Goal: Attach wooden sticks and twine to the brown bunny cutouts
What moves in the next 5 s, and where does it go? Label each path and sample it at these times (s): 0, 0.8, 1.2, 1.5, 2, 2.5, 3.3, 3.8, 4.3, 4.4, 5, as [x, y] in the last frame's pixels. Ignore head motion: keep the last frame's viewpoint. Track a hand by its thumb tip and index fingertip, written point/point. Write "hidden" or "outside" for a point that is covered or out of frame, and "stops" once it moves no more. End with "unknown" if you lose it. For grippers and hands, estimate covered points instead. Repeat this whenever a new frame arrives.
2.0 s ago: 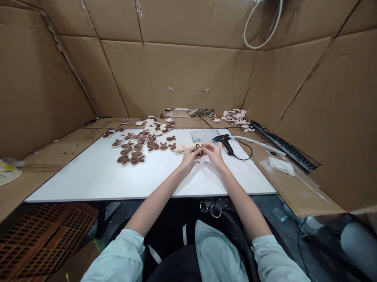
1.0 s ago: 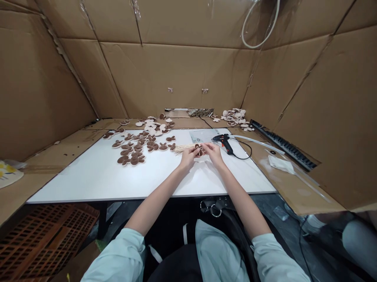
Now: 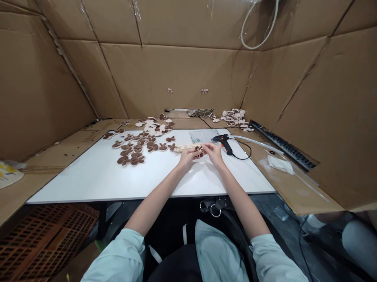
left hand: [203, 151]/[203, 153] [200, 146]/[201, 148] [199, 146]/[200, 149] [202, 151]/[202, 149] [202, 153]/[201, 149] [203, 153]/[202, 150] [200, 148]/[202, 149] [201, 148]/[201, 151] [196, 148]/[198, 148] [198, 149]/[199, 150] [199, 149]/[199, 150]

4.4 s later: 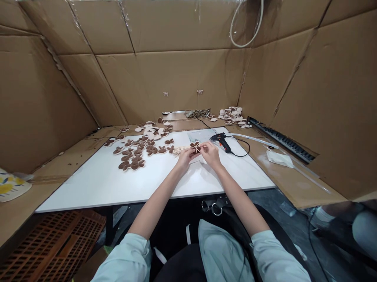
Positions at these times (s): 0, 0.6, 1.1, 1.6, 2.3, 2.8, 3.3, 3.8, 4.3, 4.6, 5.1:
left hand: [196, 150]/[197, 150] [197, 149]/[197, 150] [197, 150]/[197, 149] [198, 151]/[198, 151] [197, 152]/[192, 144] [194, 151]/[197, 152] [193, 149]/[197, 153] [193, 149]/[194, 150] [196, 149]/[192, 150] [197, 152]/[196, 149] [196, 151]/[198, 147]

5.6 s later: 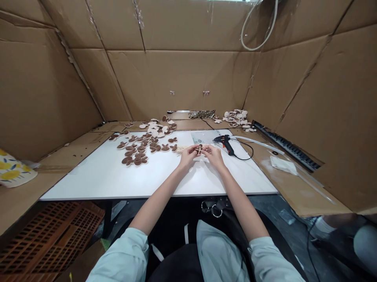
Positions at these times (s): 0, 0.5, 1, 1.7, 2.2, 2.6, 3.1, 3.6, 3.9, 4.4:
brown bunny cutout with twine bow: [199, 150] [198, 151] [197, 152] [198, 151] [198, 150] [226, 124] hidden hidden hidden hidden
brown bunny cutout: [165, 148] [165, 148] [165, 148] [165, 148] [165, 148] [165, 148] [165, 148] [166, 145] [194, 160] [194, 162]
left hand: [199, 151]/[201, 146] [200, 154]/[202, 150] [199, 155]/[201, 151] [199, 151]/[198, 148] [196, 145]/[195, 142] [169, 140]/[173, 140] [164, 147]/[167, 145] [167, 146]/[170, 142] [193, 163]/[200, 159] [194, 150]/[196, 145]
right hand: [201, 152]/[202, 151] [202, 153]/[202, 153] [203, 154]/[202, 154] [202, 150]/[201, 150] [202, 150]/[199, 149] [217, 127]/[213, 126] [194, 147]/[193, 148] [201, 147]/[198, 150] stops

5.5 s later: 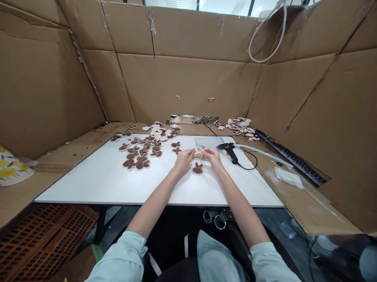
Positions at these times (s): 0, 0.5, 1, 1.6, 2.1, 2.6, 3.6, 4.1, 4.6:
right hand: [201, 151]/[203, 153] [199, 155]/[199, 155] [199, 154]/[199, 156] [199, 154]/[199, 157] [199, 155]/[198, 156] [198, 158]/[198, 156] [196, 162]/[199, 157] [198, 158]/[207, 155] [197, 161]/[206, 157]

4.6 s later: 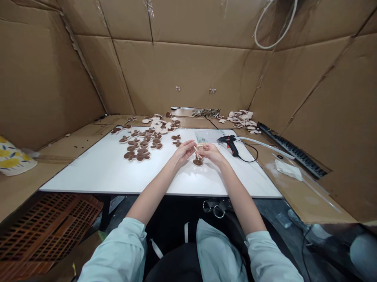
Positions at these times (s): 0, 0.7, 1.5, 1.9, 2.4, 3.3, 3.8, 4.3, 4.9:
left hand: [195, 143]/[193, 142] [195, 144]/[191, 144] [196, 141]/[193, 145] [200, 146]/[199, 146] [198, 146]/[197, 144] [200, 146]/[198, 144] [200, 146]/[199, 145] [201, 147]/[200, 146] [199, 147]/[195, 140]
right hand: [197, 153]/[207, 149] [196, 154]/[205, 150] [195, 155]/[204, 151] [198, 150]/[202, 147] [201, 146]/[203, 144] [201, 146]/[200, 142] [200, 146]/[199, 144] [199, 146]/[200, 145] [199, 147]/[199, 148]

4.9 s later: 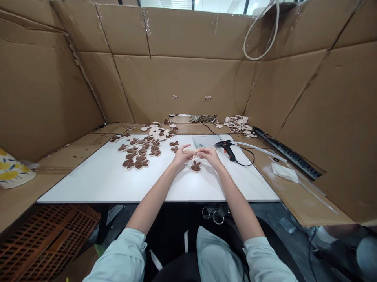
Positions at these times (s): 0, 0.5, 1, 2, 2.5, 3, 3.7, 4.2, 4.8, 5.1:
left hand: [197, 152]/[193, 146] [198, 153]/[196, 150] [199, 156]/[195, 150] [196, 160]/[193, 152] [199, 158]/[193, 151] [198, 156]/[192, 151] [195, 160]/[194, 152] [197, 157]/[197, 152] [196, 153]/[197, 157] [198, 155]/[198, 157]

